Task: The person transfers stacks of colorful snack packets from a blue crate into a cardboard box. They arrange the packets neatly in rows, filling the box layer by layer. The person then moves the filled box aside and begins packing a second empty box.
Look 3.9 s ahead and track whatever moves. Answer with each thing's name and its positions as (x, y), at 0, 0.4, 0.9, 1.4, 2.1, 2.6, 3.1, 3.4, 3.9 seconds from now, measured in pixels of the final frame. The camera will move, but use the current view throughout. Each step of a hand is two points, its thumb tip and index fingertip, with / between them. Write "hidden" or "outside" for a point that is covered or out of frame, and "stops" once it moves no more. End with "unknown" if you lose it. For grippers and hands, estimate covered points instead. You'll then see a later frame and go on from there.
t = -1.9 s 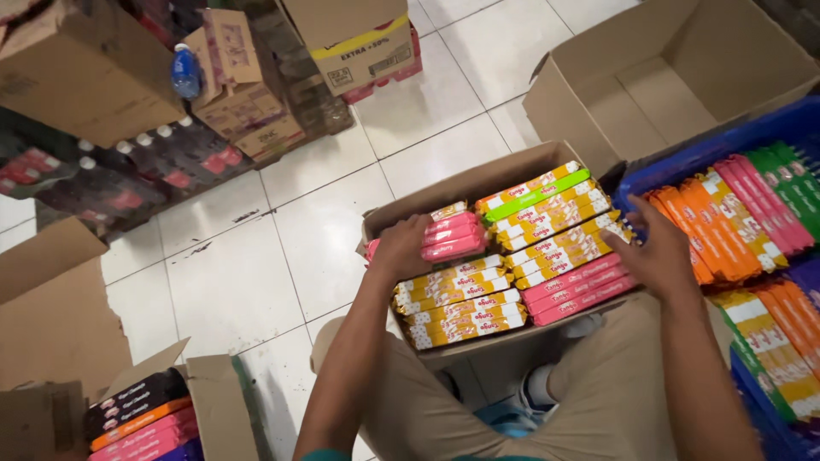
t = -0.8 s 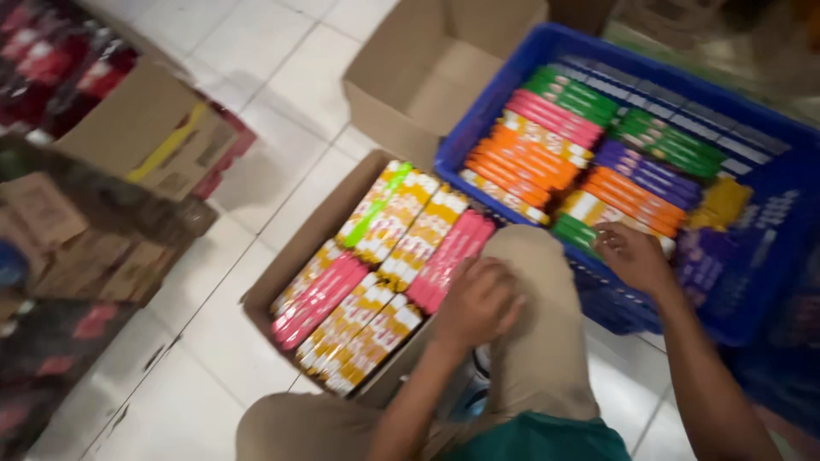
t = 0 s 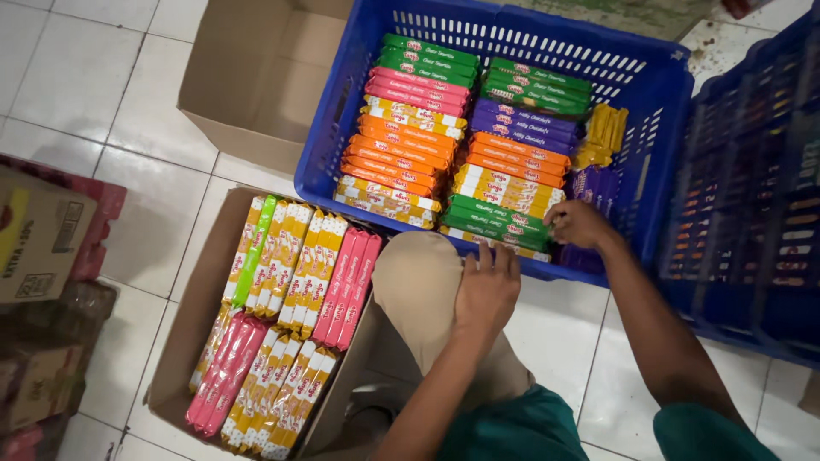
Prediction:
stack of green snack packets: (497, 222) (498, 222) (492, 223) (459, 231) (173, 363) (186, 341) (208, 342) (217, 337) outside
left hand: (506, 273)/(510, 250) (504, 274)/(511, 248) (506, 270)/(511, 246) (499, 303)/(500, 293) (207, 401)/(137, 327) (192, 364)/(142, 337) (197, 376)/(158, 345) (197, 359)/(174, 343) (167, 361)/(159, 357)
right hand: (552, 235)/(543, 223) (552, 226)/(547, 213) (540, 200)/(535, 199) (465, 238)/(452, 187) (216, 387)/(135, 340) (254, 303)/(237, 262) (306, 328)/(299, 302) (321, 347)/(345, 285) (303, 325)/(298, 305)

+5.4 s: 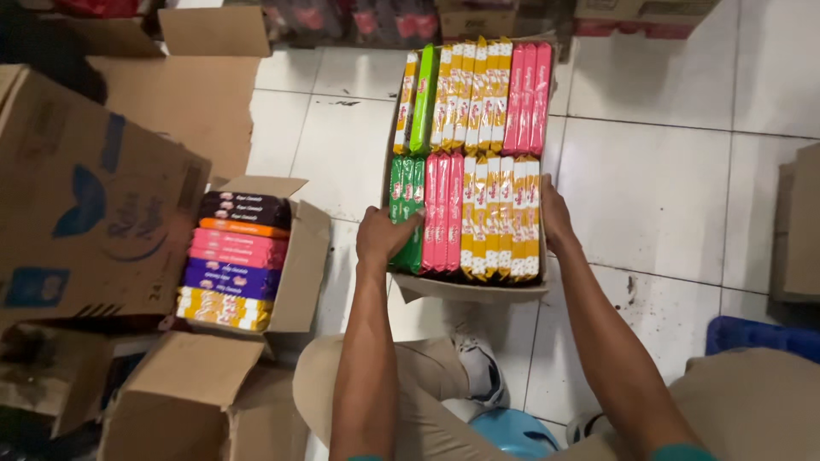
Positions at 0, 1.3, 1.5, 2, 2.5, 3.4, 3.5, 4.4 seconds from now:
cardboard box full of snack packets: (471, 166) (432, 105) (423, 88) (442, 90) (430, 93) stops
plain open cardboard box: hidden hidden hidden hidden outside (767, 228) (722, 228) (629, 289)
left hand: (422, 221)/(400, 223) (366, 158)/(339, 163) (356, 133)/(333, 142) (402, 144)/(357, 127) (711, 302)/(721, 263) (621, 228)/(622, 194) (585, 222)/(586, 194) (498, 292)/(505, 272)
right hand: (539, 167)/(524, 180) (452, 122)/(483, 123) (448, 100)/(478, 100) (542, 158)/(546, 162) outside (620, 283)/(617, 270) (649, 297)/(650, 269) (700, 399)/(687, 392)

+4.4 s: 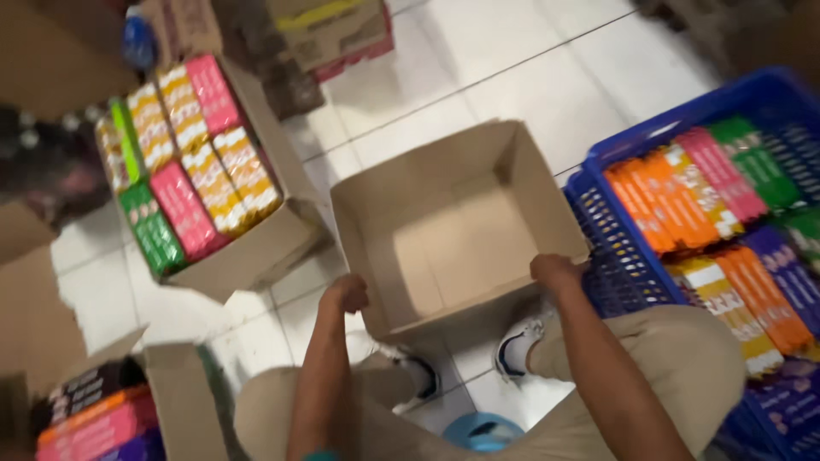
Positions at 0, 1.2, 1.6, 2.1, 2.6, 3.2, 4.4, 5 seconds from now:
plain open cardboard box: (455, 230) (441, 249) stops
thin bunch of yellow-white snack packets: hidden hidden hidden (657, 304) (709, 261) (509, 229) (530, 283) (530, 283)
left hand: (362, 298)/(361, 279) (511, 314)/(524, 298) (521, 311)/(524, 301) (524, 316)/(525, 307) (534, 286)/(530, 267) (485, 252)/(485, 232) (533, 255)/(531, 258) (543, 322)/(551, 301)
right hand: (538, 272)/(531, 274) (657, 276)/(655, 251) (661, 274)/(659, 269) (697, 266)/(678, 263) (760, 287)/(754, 255) (527, 234)/(518, 210) (617, 165)/(618, 140) (651, 260)/(649, 248)

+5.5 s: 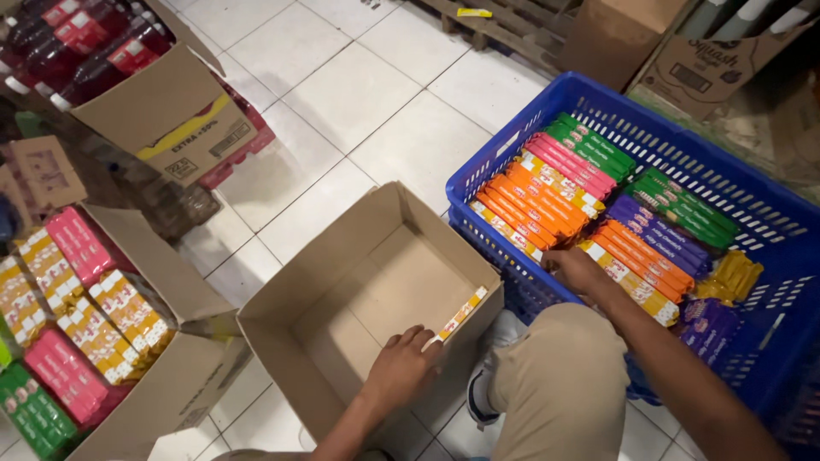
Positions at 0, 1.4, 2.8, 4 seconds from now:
stack of yellow-white snack packets: (509, 233) (504, 209) (444, 291) (440, 303)
left hand: (435, 372)/(438, 347) (420, 348)/(417, 319) (455, 312)/(437, 287) (442, 360)/(440, 334)
right hand: (556, 276)/(543, 272) (518, 223)/(514, 178) (428, 236)/(421, 211) (525, 238)/(534, 211)

